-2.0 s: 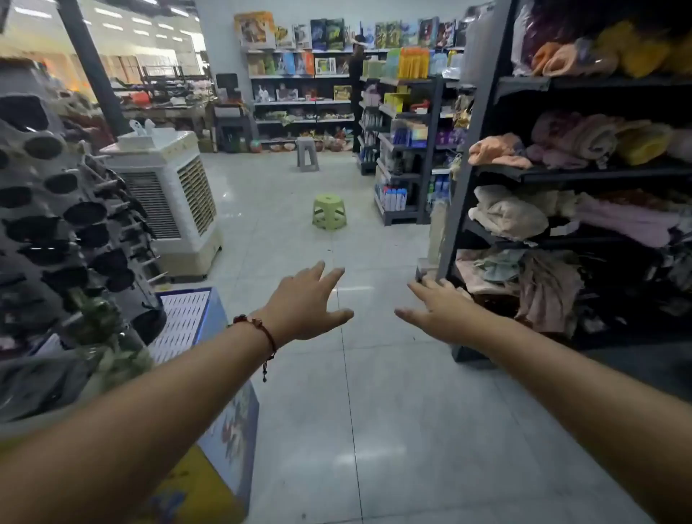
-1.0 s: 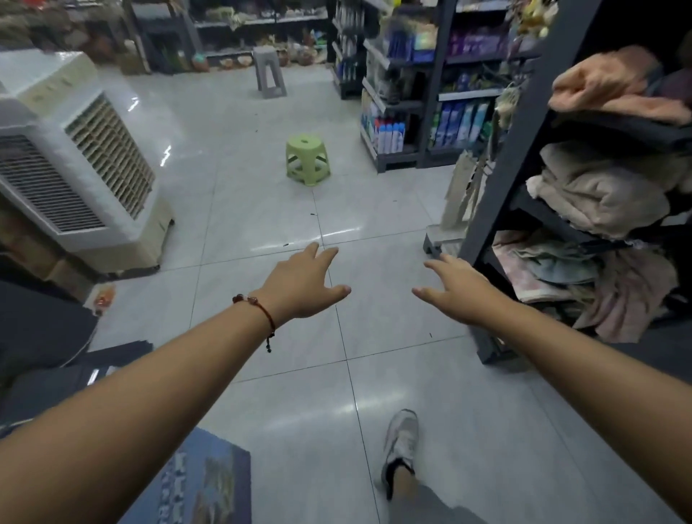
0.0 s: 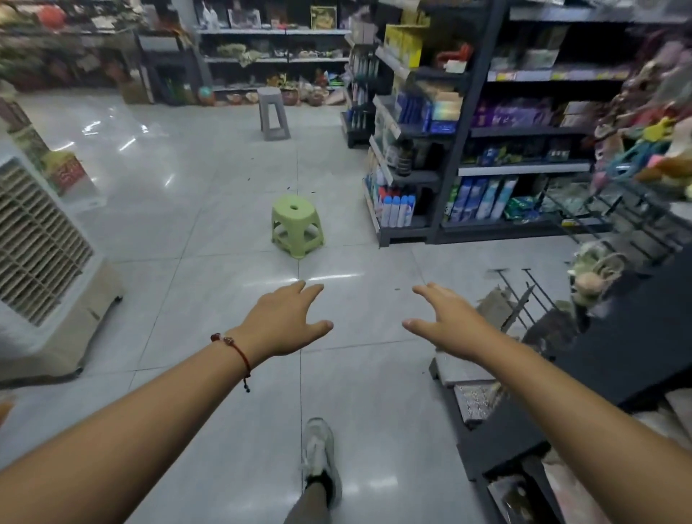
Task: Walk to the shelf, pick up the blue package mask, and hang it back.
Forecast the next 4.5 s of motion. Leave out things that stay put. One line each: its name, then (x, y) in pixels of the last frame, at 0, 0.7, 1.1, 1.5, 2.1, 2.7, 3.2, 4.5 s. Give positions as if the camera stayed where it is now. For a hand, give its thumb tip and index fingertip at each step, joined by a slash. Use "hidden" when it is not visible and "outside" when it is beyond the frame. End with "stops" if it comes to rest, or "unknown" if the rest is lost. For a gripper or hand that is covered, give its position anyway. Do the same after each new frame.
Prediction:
left hand: (332, 320)/(321, 280) (358, 181)/(357, 168) (411, 150)/(410, 143) (476, 134)/(479, 127) (612, 65)/(634, 53) outside outside outside
right hand: (403, 320)/(413, 284) (413, 183)/(429, 175) (443, 154)/(457, 151) (497, 132)/(514, 132) (645, 52)/(677, 43) outside outside outside

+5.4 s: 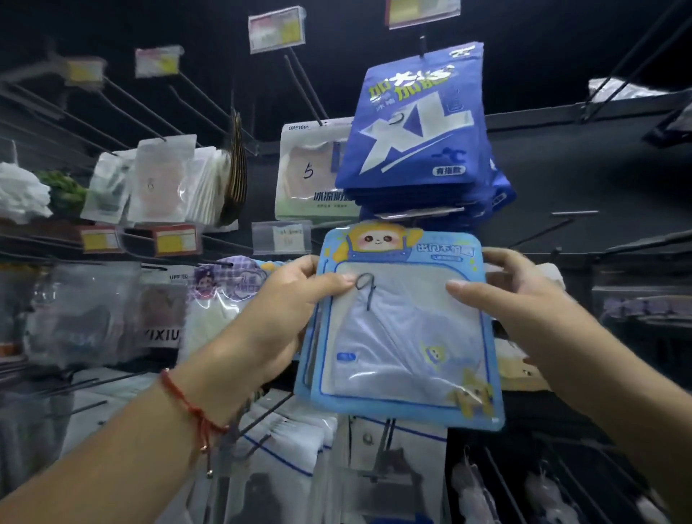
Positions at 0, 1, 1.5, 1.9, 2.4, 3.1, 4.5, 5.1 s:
blue package with pale blue mask marked 9: (405, 326) (293, 364) (296, 382) (298, 385) (291, 366) (300, 359) (271, 337) (282, 323)
blue package with dark green mask: hidden (243, 348) (237, 352) (230, 360) (251, 318) (271, 332) hidden hidden
clear plastic price tag holder: (281, 238) (281, 238) (285, 236) (279, 235) (283, 228) (287, 211) (291, 234) (286, 226)
left hand: (351, 279)/(351, 272) (249, 282)/(246, 264) (243, 277)/(252, 258) (233, 289)/(238, 269) (252, 257)/(258, 239) (283, 272)/(288, 256) (250, 282)/(262, 265) (257, 269)/(271, 254)
right hand: (447, 282)/(453, 254) (297, 298)/(298, 292) (290, 317)/(292, 316) (296, 316)/(297, 316) (290, 301)/(292, 301) (297, 294)/(299, 296) (293, 299)/(292, 247) (288, 294)/(291, 236)

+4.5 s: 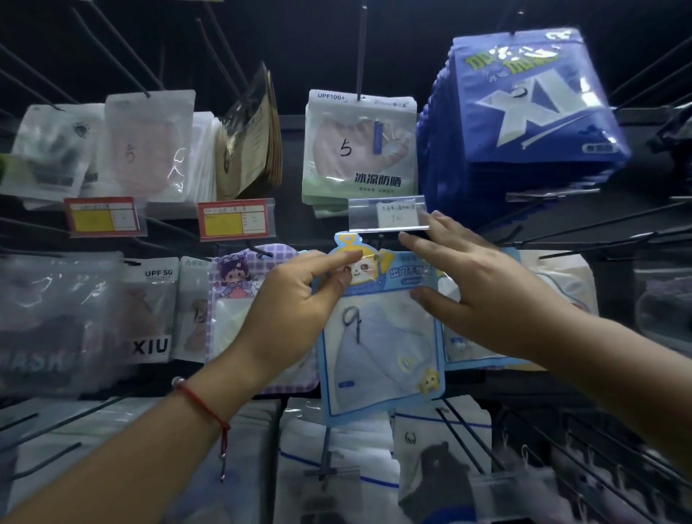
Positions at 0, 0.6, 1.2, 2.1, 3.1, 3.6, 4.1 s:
blue package with pale blue mask marked 9: (381, 335) (383, 317) (374, 315) (389, 311) stops
blue package with light grey mask: hidden hidden (472, 307) (472, 307) (512, 306) (555, 312) (544, 308)
left hand: (347, 271)/(360, 250) (346, 255)/(359, 238) (348, 258)/(361, 239) (411, 367)/(409, 329) (447, 324)/(436, 324) (478, 328)/(469, 334) (445, 266)/(472, 262)
right hand: (411, 289)/(399, 228) (420, 282)/(408, 214) (414, 285)/(400, 216) (463, 355)/(456, 290) (528, 324)/(531, 306) (561, 330)/(549, 311) (575, 292)/(555, 275)

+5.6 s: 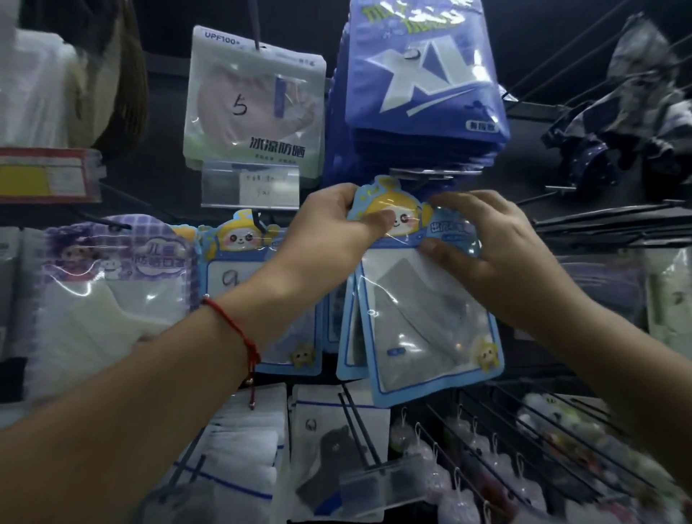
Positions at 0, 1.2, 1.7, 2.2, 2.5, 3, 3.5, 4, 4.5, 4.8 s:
blue package with light grey mask: (426, 300) (266, 368) (301, 354) (293, 343) (289, 340) (283, 339) (259, 356) (250, 303) (264, 301) (275, 301)
blue package with dark green mask: (353, 319) (172, 356) (199, 322) (207, 310) (219, 308) (185, 313) (185, 313) hidden hidden hidden
clear plastic price tag holder: (250, 186) (250, 186) (258, 168) (256, 161) (253, 152) (251, 144) (255, 146) (259, 159) (256, 184) (254, 189)
left hand: (395, 209)/(393, 210) (189, 262)/(198, 230) (198, 244)/(210, 218) (214, 227)/(228, 209) (222, 240)/(234, 222) (176, 262)/(202, 227) (215, 274)/(235, 241) (202, 225)/(221, 194) (222, 232)/(241, 209) (231, 247)/(241, 217)
right hand: (422, 241)/(433, 194) (277, 295)/(281, 297) (295, 272)/(298, 278) (290, 263)/(299, 274) (288, 264)/(301, 273) (285, 262)/(300, 273) (275, 271)/(285, 256) (295, 275)/(281, 210) (294, 283)/(283, 219) (314, 301)/(298, 226)

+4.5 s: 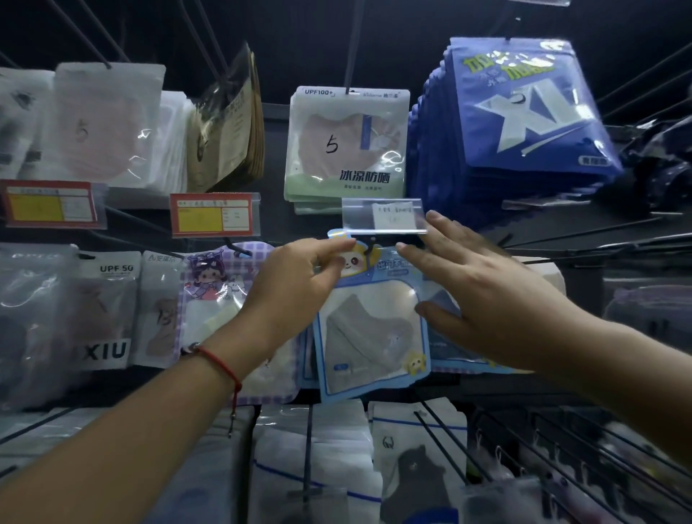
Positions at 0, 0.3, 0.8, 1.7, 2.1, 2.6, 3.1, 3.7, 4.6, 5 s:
blue package with navy mask: (446, 324) (446, 324) (446, 324) (458, 313) (485, 314) (514, 297) (543, 316) (459, 395) (398, 390) (409, 379)
blue package with navy mask: hidden hidden hidden hidden hidden (528, 338) hidden hidden (315, 361) (334, 321)
left hand: (338, 257)/(353, 236) (341, 271)/(347, 243) (419, 359)/(412, 314) (439, 308)/(398, 278) (431, 303)/(435, 310) (459, 280)/(439, 287) (492, 326)/(462, 321) (406, 309)/(405, 304) (331, 287)/(324, 249) (343, 255)/(350, 230)
right hand: (414, 304)/(399, 246) (428, 320)/(412, 252) (472, 373)/(466, 300) (486, 326)/(487, 302) (516, 318)/(515, 315) (550, 280)/(534, 288) (584, 323)/(564, 290) (473, 339)/(472, 266) (394, 332)/(390, 332) (411, 312)/(407, 313)

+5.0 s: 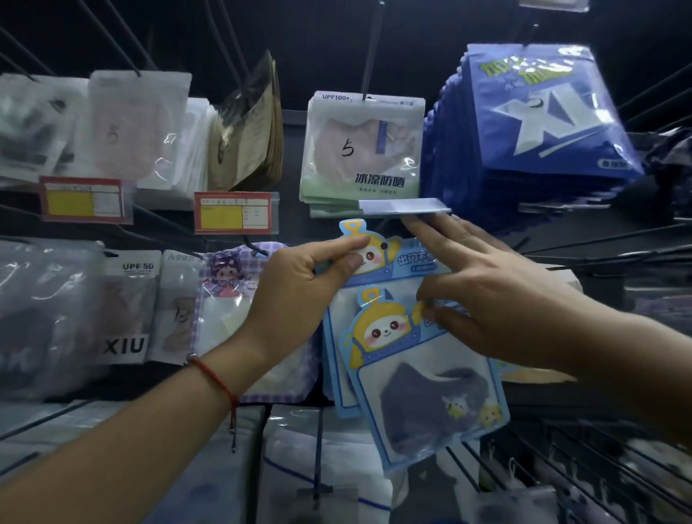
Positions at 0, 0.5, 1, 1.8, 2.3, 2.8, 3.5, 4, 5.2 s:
blue package with navy mask: (422, 380) (424, 368) (420, 359) (390, 320) (385, 323) (373, 324) stops
blue package with navy mask: (348, 319) (342, 326) (342, 332) hidden hidden hidden hidden hidden hidden
blue package with dark grey mask: hidden hidden hidden hidden hidden (478, 315) (466, 312) (489, 317) (543, 309)
clear plastic price tag holder: (403, 206) (401, 185) (402, 185) (403, 187) (397, 222) stops
left hand: (358, 255)/(366, 230) (360, 255)/(367, 237) (338, 262)/(349, 234) (350, 252)/(363, 223) (334, 272)/(350, 243) (468, 372)/(462, 326) (458, 326)/(439, 285) (447, 306)/(448, 304) (501, 244)/(492, 262)
right hand: (425, 312)/(421, 314) (422, 298)/(421, 303) (426, 292)/(427, 298) (420, 289)/(405, 232) (427, 315)/(411, 253) (484, 370)/(476, 305) (486, 313)/(507, 292) (521, 299)/(517, 300) (588, 265)/(566, 255)

